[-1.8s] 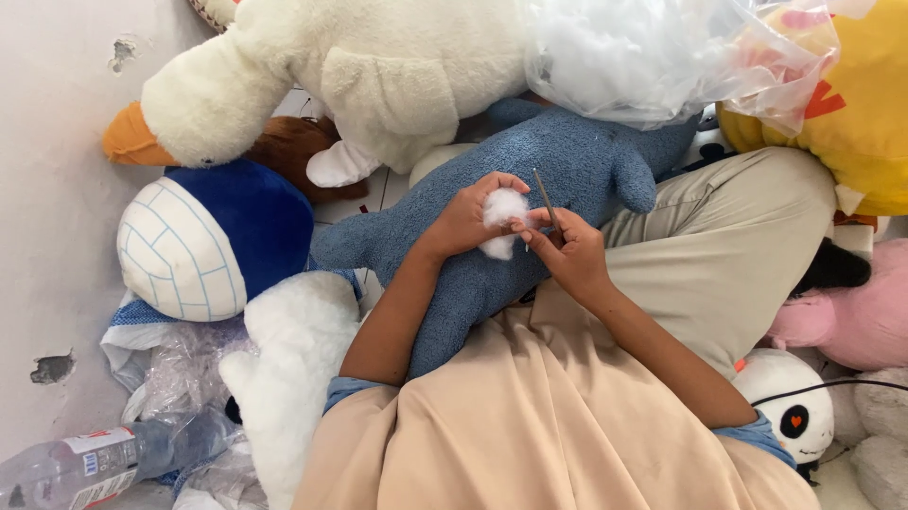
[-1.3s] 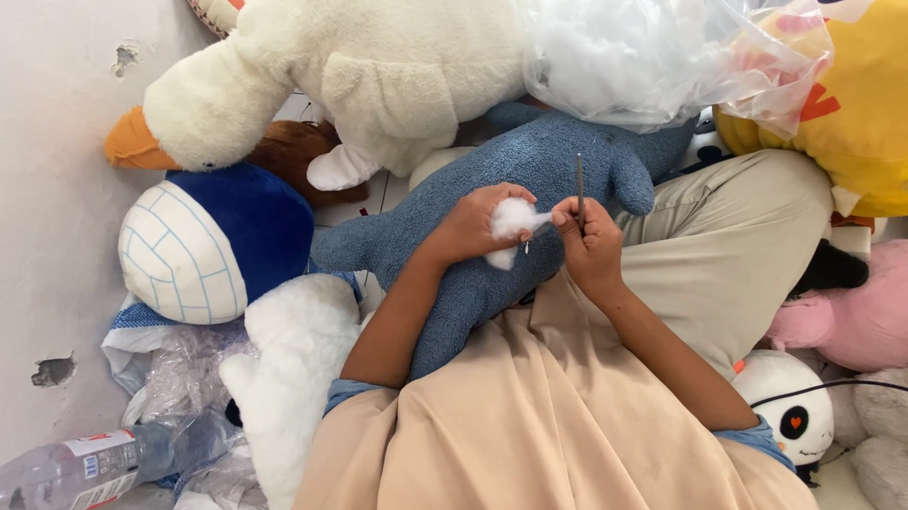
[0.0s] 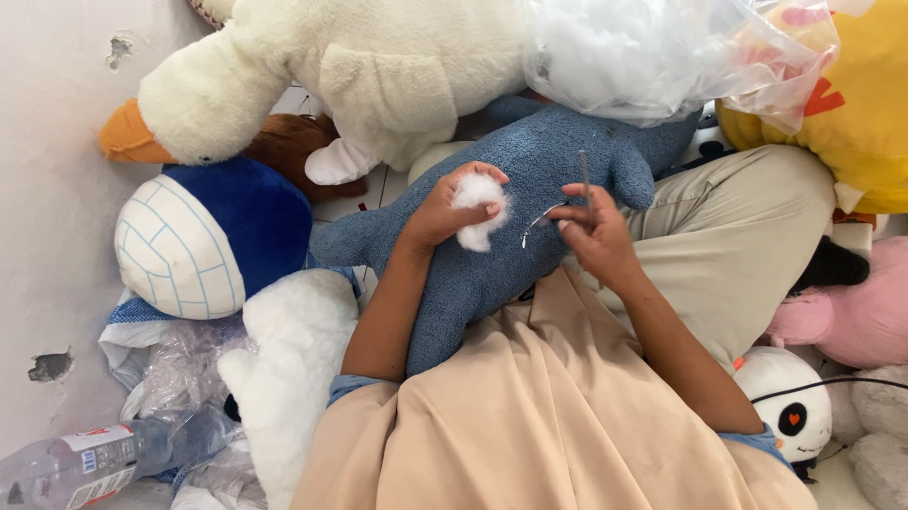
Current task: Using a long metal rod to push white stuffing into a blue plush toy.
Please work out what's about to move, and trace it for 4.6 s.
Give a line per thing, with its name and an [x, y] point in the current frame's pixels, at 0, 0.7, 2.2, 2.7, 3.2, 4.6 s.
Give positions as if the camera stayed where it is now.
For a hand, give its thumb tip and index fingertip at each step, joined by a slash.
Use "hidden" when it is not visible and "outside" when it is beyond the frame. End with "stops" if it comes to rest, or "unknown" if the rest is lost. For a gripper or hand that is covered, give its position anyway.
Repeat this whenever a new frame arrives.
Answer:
long metal rod: [589, 210] [671, 209] [585, 224] [607, 212] [592, 219] [605, 170]
wad of white stuffing: [480, 207] [480, 204] [490, 212] [491, 214] [499, 216] [529, 223]
left hand: [504, 211]/[503, 178] [502, 210]/[504, 177] [512, 221]/[513, 186] [514, 222]/[514, 189] [519, 224]/[521, 192] [536, 210]/[539, 206]
right hand: [565, 228]/[568, 185] [626, 214]/[601, 210] [550, 221]/[547, 225] [565, 211]/[554, 222] [556, 218]/[546, 225] [594, 178]/[594, 188]

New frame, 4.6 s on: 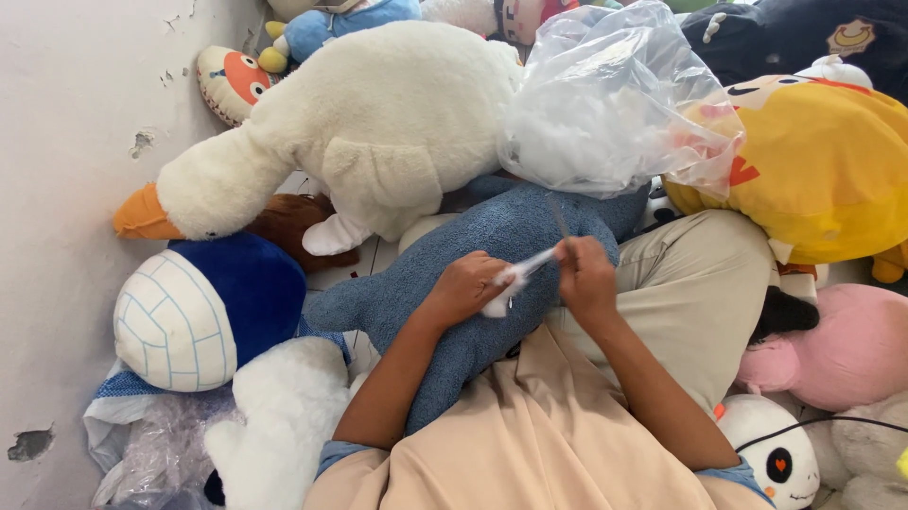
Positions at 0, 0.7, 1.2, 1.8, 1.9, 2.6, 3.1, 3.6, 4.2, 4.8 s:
long metal rod: [566, 241] [537, 294] [548, 284] [603, 278] [609, 275] [580, 281] [558, 286] [524, 285] [535, 279] [590, 252]
wad of white stuffing: [505, 288] [484, 277] [482, 277] [479, 284] [481, 285] [479, 283] [479, 287] [494, 290] [498, 295] [476, 280]
left hand: [511, 275]/[513, 273] [489, 260]/[493, 266] [489, 261]/[492, 264] [488, 272]/[492, 263] [488, 273]/[493, 264] [487, 269]/[491, 264] [492, 280]/[495, 256] [504, 296]/[502, 238] [504, 292]/[513, 263] [483, 272]/[489, 258]
right hand: [557, 248]/[559, 256] [518, 301]/[515, 292] [526, 295]/[533, 288] [600, 266]/[572, 277] [598, 275]/[576, 283] [551, 277]/[546, 278] [529, 285]/[525, 288] [498, 297]/[508, 278] [517, 277]/[516, 281] [563, 257]/[568, 261]

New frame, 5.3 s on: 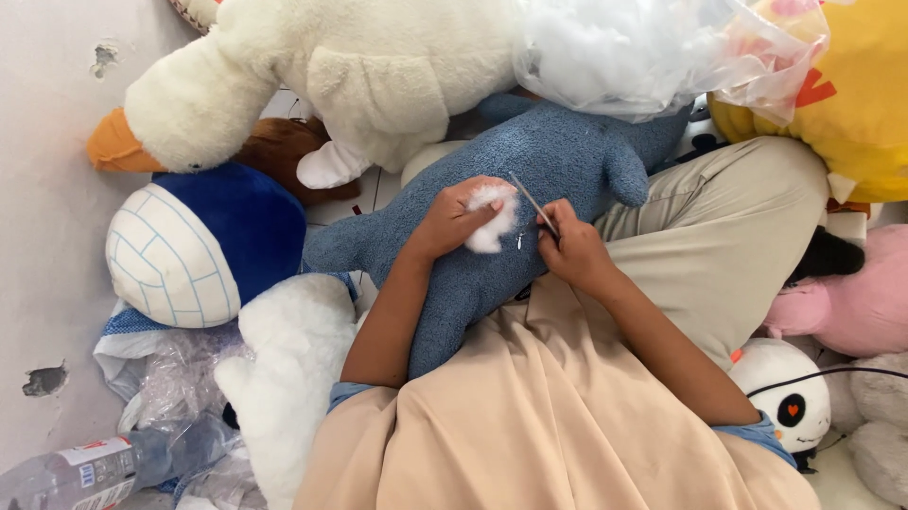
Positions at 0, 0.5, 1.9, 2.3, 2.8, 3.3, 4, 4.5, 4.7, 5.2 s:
long metal rod: [546, 220] [632, 204] [571, 232] [592, 206] [553, 205] [618, 186] [538, 220] [548, 210] [533, 217] [551, 212]
wad of white stuffing: [491, 215] [490, 216] [494, 219] [504, 222] [516, 226] [492, 212] [491, 214] [493, 221] [495, 224] [511, 218]
left hand: [503, 204]/[508, 188] [503, 203]/[509, 188] [509, 213]/[514, 186] [522, 218]/[523, 166] [522, 219]/[535, 191] [503, 201]/[510, 184] [501, 199]/[509, 187] [504, 206]/[511, 196] [507, 209]/[510, 199] [529, 212]/[524, 194]
right hand: [541, 236]/[541, 222] [630, 194]/[601, 205] [536, 230]/[536, 228] [592, 192]/[574, 198] [536, 207]/[536, 209] [591, 181]/[595, 184] [532, 228]/[535, 192] [543, 223]/[545, 179] [535, 232]/[535, 187] [528, 223]/[529, 219]

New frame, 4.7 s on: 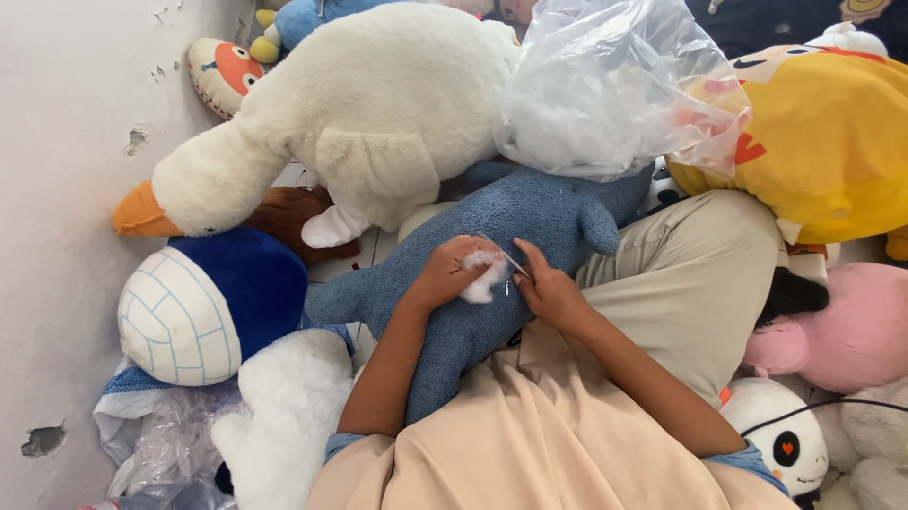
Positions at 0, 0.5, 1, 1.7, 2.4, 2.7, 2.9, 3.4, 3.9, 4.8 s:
long metal rod: [518, 268] [533, 262] [568, 231] [592, 224] [531, 263] [612, 250] [629, 252] [575, 265] [579, 269] [562, 265]
wad of white stuffing: [484, 273] [498, 268] [498, 269] [488, 264] [466, 264] stops
left hand: [494, 260]/[496, 251] [513, 262]/[508, 246] [512, 275]/[507, 252] [504, 268]/[497, 252] [489, 263]/[477, 251] stops
right hand: [521, 281]/[518, 241] [514, 273]/[514, 269] [553, 238]/[555, 246] [570, 230]/[572, 237] [525, 287]/[529, 246] [603, 241]/[577, 245] [604, 254]/[586, 261] [547, 264]/[546, 266] [550, 264]/[545, 265] [532, 266]/[529, 277]

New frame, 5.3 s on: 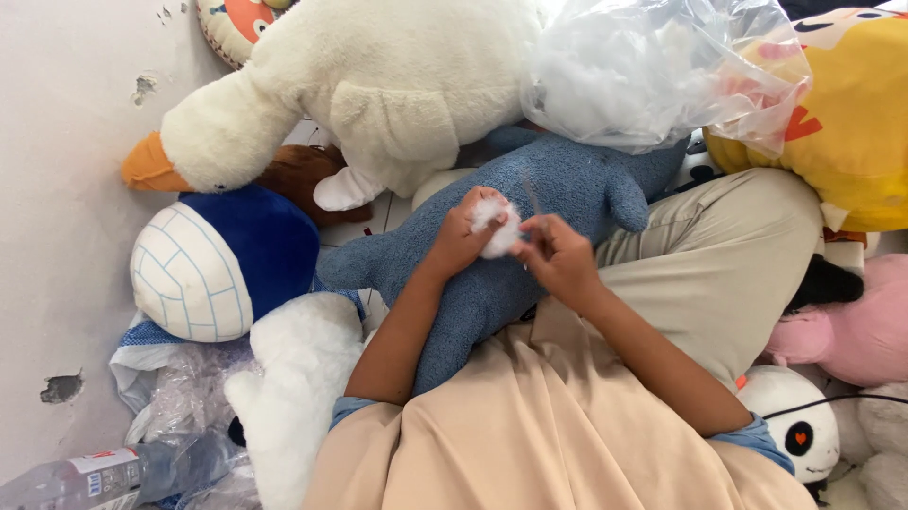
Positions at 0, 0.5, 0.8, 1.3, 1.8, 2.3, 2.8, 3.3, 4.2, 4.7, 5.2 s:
long metal rod: [539, 220] [545, 229] [577, 208] [581, 217] [571, 219] [636, 229] [584, 243] [584, 243] [563, 256] [575, 243] [560, 245]
wad of white stuffing: [495, 225] [507, 227] [502, 229] [489, 224] [489, 225] [490, 224] [492, 224] [491, 224] [496, 224] [468, 290] [444, 256]
blue plush toy: [514, 231] [514, 231] [514, 231] [514, 231] [514, 231] [514, 231] [514, 231] [514, 231] [497, 229] [493, 222] [497, 200]
left hand: [511, 216]/[503, 202] [532, 250]/[520, 210] [520, 236]/[514, 221] [513, 229]/[503, 210] [512, 228]/[504, 212] [511, 227]/[503, 213] [512, 228]/[504, 212] [512, 227]/[504, 211] [507, 227]/[502, 205] [469, 280]/[466, 266] [451, 253]/[445, 238]
right hand: [510, 249]/[523, 232] [527, 231]/[528, 230] [551, 215]/[553, 216] [557, 233]/[562, 226] [555, 242]/[559, 226] [613, 232]/[599, 228] [550, 236]/[552, 236] [558, 240]/[551, 244] [528, 248]/[527, 244] [536, 242]/[538, 234] [532, 234]/[534, 226]

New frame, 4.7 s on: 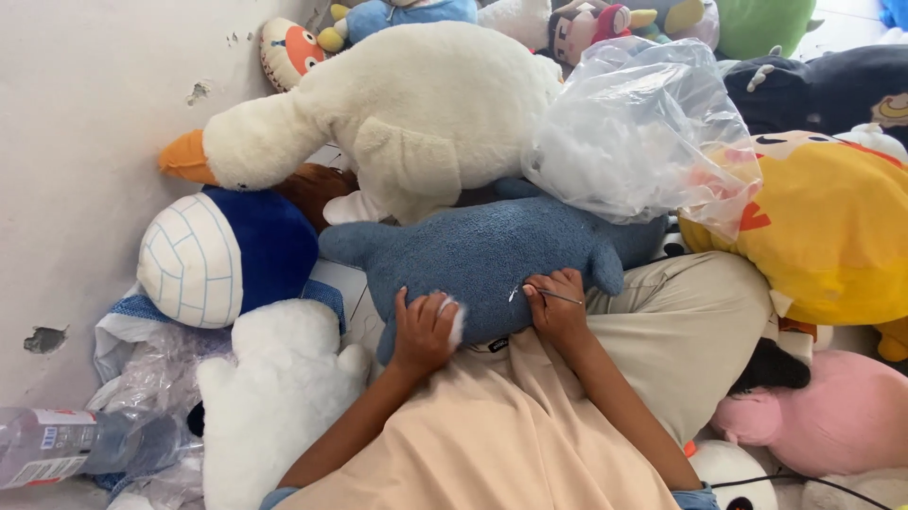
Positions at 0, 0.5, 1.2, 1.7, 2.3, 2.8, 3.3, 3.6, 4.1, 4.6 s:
long metal rod: [556, 295] [543, 295] [559, 286] [555, 298] [581, 277] [545, 243] [545, 251] [559, 247] [560, 253] [538, 261]
wad of white stuffing: [454, 323] [438, 288] [488, 214] [497, 196] [493, 208] [503, 233] [512, 243] [510, 246] [508, 244] [464, 220]
blue plush toy: [487, 265] [493, 245] [487, 248] [492, 247] stops
left hand: [457, 314]/[456, 301] [445, 286]/[441, 271] [487, 224]/[490, 184] [487, 194]/[499, 179] [508, 224]/[491, 216] [519, 243]/[514, 224] [533, 274]/[531, 234] [525, 264]/[525, 246] [527, 261]/[524, 247] [480, 213]/[475, 202]
right hand: [522, 288]/[525, 282] [520, 280]/[522, 274] [542, 276]/[538, 270] [536, 280]/[533, 274] [569, 270]/[559, 269] [519, 250]/[527, 236] [536, 252]/[533, 251] [547, 251]/[545, 255] [542, 254]/[542, 258] [543, 272]/[539, 271]

